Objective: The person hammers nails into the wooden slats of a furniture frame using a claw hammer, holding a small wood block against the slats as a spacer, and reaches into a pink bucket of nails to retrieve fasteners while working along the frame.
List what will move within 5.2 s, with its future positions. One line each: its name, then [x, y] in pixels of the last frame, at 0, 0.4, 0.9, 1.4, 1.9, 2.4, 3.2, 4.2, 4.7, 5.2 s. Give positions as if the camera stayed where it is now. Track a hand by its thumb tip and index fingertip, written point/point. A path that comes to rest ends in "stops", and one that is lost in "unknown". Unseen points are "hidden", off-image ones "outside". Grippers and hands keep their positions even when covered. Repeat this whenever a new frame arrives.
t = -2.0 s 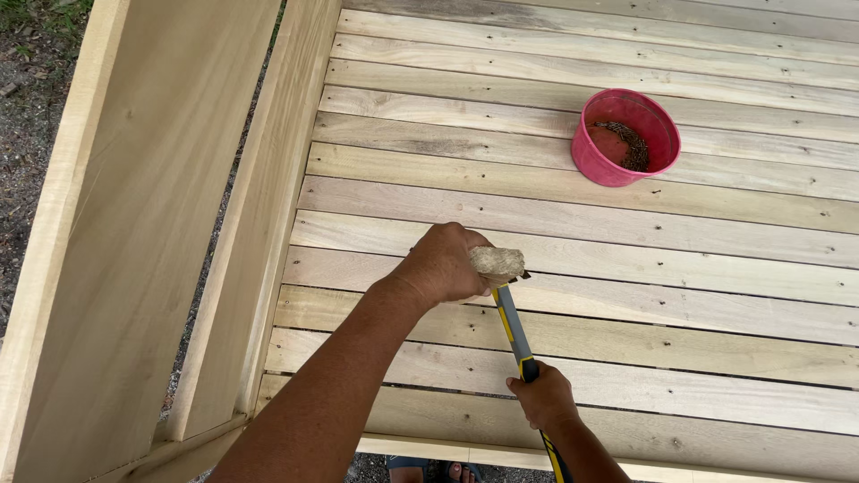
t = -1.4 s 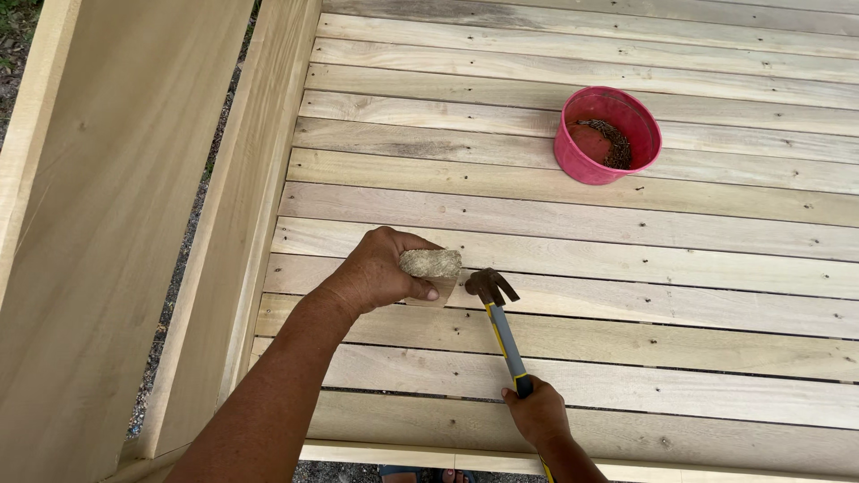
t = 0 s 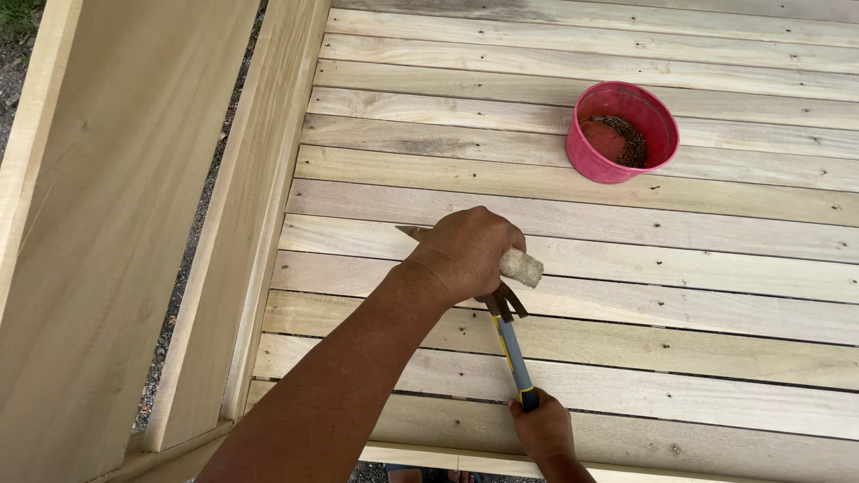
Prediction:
claw hammer with yellow and grey handle: [519, 373] [523, 372] [535, 380] [534, 371] [570, 357] [582, 400] [590, 356] [585, 357] [580, 351] [572, 355]
small flat wood block: [476, 254] [378, 233] stops
left hand: [486, 295]/[509, 262] [369, 309]/[386, 277] [444, 309]/[420, 269] [441, 293]/[417, 259] [430, 290]/[420, 265] [429, 289]/[422, 266] stops
right hand: [509, 399]/[518, 405] [510, 400]/[520, 413] [521, 405]/[534, 418] [519, 402]/[533, 414] [549, 377]/[576, 386] [565, 408]/[569, 401] [560, 373]/[583, 378] [549, 366]/[571, 375] [559, 367]/[581, 374] [558, 372]/[571, 372]

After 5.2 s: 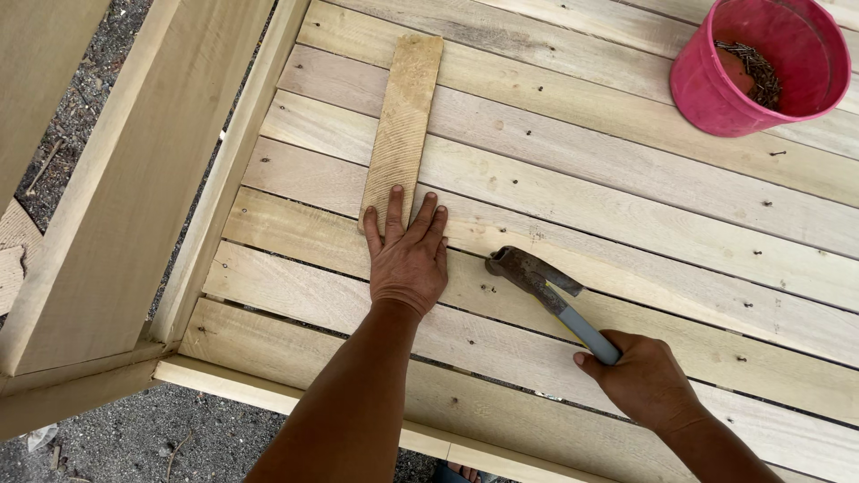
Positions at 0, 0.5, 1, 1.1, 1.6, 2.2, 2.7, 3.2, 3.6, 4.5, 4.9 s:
claw hammer with yellow and grey handle: [593, 341] [579, 310] [580, 300] [578, 295] [573, 293] [579, 297] [582, 310] [590, 346] [581, 329] [570, 270] [556, 271]
left hand: [445, 238]/[441, 210] [441, 246]/[438, 219] [438, 241]/[436, 215] [438, 239]/[436, 212] [437, 238]/[436, 211] [436, 241]/[436, 214] [436, 241]/[436, 212] [434, 240]/[437, 212] [430, 246]/[435, 216] [462, 220]/[454, 188] [461, 217]/[460, 185]
right hand: [574, 357]/[586, 360] [563, 327]/[578, 330] [569, 316]/[581, 319] [562, 311]/[576, 317] [557, 310]/[570, 315] [565, 318]/[579, 323] [569, 334]/[581, 334] [576, 361]/[586, 366] [564, 346]/[578, 355] [542, 281]/[557, 296] [539, 289]/[553, 298]

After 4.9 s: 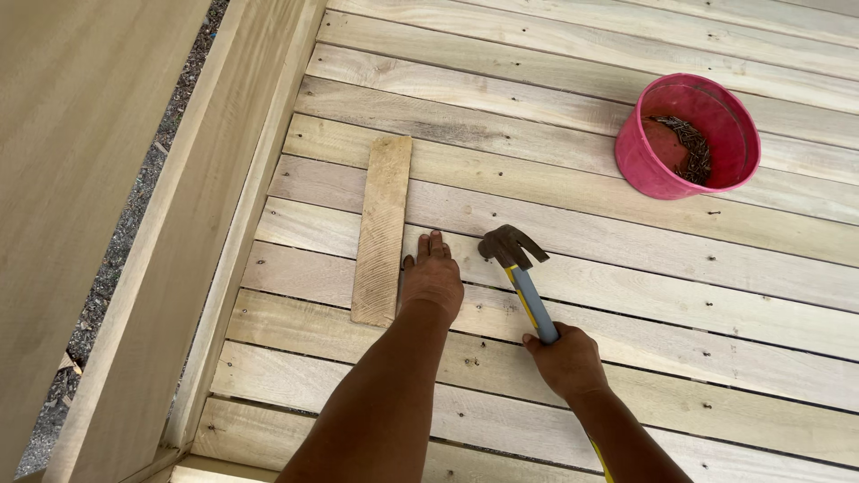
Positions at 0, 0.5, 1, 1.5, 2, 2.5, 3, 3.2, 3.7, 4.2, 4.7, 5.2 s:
claw hammer with yellow and grey handle: [540, 318] [541, 328] [543, 328] [542, 330] [544, 335] [583, 267] [564, 267] [595, 211] [562, 265] [565, 256] [556, 270] [537, 291]
left hand: [447, 273]/[443, 242] [446, 274]/[442, 245] [446, 273]/[442, 245] [450, 269]/[444, 255] [440, 251]/[441, 214] [439, 256]/[439, 221] [440, 264]/[440, 225] [449, 265]/[440, 225] [445, 262]/[440, 227] [445, 261]/[439, 226] [444, 258]/[436, 225] [445, 258]/[432, 240]
right hand: [525, 338]/[540, 344] [526, 343]/[539, 347] [528, 341]/[541, 346] [532, 346]/[541, 349] [531, 349]/[545, 355] [549, 285]/[565, 302] [533, 282]/[548, 299] [553, 232]/[565, 258] [538, 288]/[551, 296] [538, 280]/[558, 294] [540, 293]/[553, 300] [530, 314]/[537, 317]

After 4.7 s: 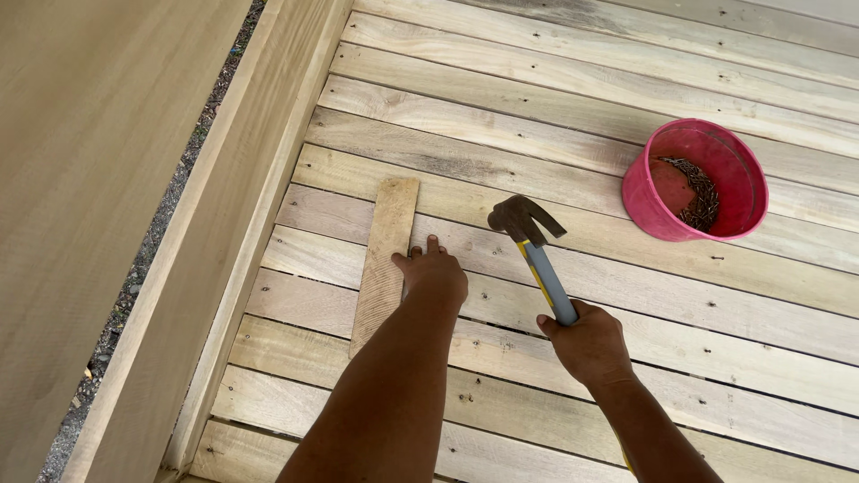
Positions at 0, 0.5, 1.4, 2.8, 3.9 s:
claw hammer with yellow and grey handle: [558, 299] [539, 317] [621, 188] [553, 284] [559, 249]
left hand: [447, 280]/[441, 246] [448, 280]/[436, 260] [445, 259]/[455, 219] [456, 256]/[458, 219] [460, 267]/[462, 230]
right hand: [540, 322]/[554, 328] [531, 340]/[538, 342] [572, 215]/[585, 237] [537, 306]/[551, 307] [540, 265]/[556, 277]

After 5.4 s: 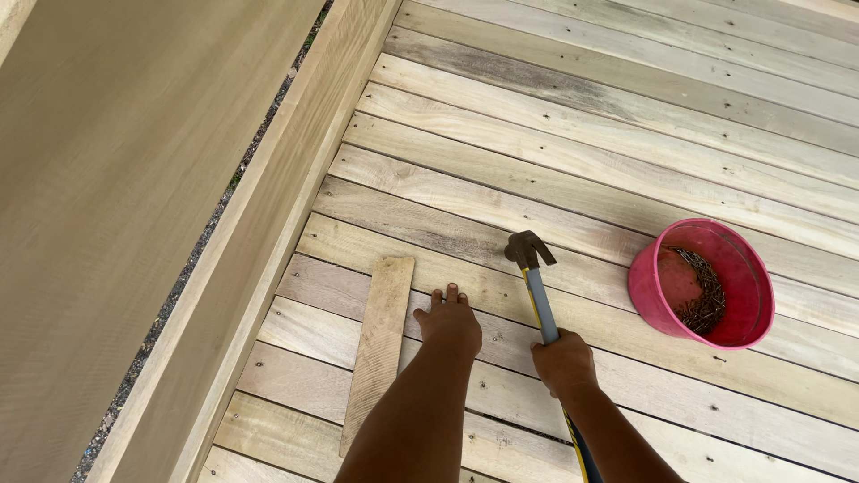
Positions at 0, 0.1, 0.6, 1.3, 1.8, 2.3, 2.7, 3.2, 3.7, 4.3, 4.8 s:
claw hammer with yellow and grey handle: [546, 322] [546, 319] [560, 353] [660, 369] [633, 426] [624, 432] [620, 419] outside outside outside outside
small flat wood block: [377, 349] [377, 349] [377, 349] [379, 328] [462, 344] [559, 372] [565, 384] [577, 418] [581, 435] [580, 428] [580, 428]
left hand: [462, 331]/[464, 292] [453, 329]/[458, 292] [430, 327]/[448, 289] [393, 330]/[349, 281] [454, 342]/[455, 282] [538, 380]/[559, 323] [535, 377]/[549, 317] [539, 404]/[550, 342] [539, 428]/[550, 361] [548, 473]/[558, 415] outside/[538, 434]
right hand: [532, 341]/[545, 343] [525, 341]/[541, 356] [543, 378]/[559, 387] [635, 384]/[650, 401] [603, 427]/[603, 454] [604, 437]/[600, 459] [594, 425]/[601, 446] outside outside outside outside

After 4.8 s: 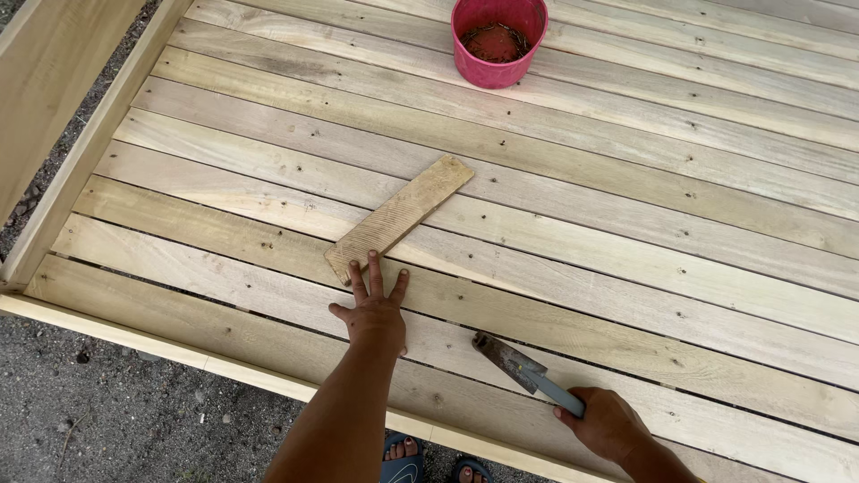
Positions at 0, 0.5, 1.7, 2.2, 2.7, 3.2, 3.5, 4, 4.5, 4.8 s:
claw hammer with yellow and grey handle: [560, 396] [530, 389] [524, 328] [559, 211] [665, 110] [777, 129] [808, 167] [707, 211] [644, 184] [596, 162]
small flat wood block: [400, 217] [400, 217] [367, 195] [353, 42] stops
left hand: [397, 356]/[405, 268] [399, 355]/[408, 269] [403, 330]/[383, 284] [457, 207]/[456, 175] [520, 116]/[526, 62] [610, 116]/[635, 31] [649, 154]/[663, 81] [638, 202]/[629, 119] [592, 167]/[571, 88] [514, 162]/[517, 113]
right hand: [554, 410]/[565, 409] [523, 402]/[533, 404] [499, 340]/[516, 357] [538, 204]/[535, 232] [654, 72]/[636, 99] [770, 76]/[760, 103] [789, 125]/[785, 148] [692, 180]/[689, 203] [632, 158]/[616, 183] [582, 147]/[578, 169]

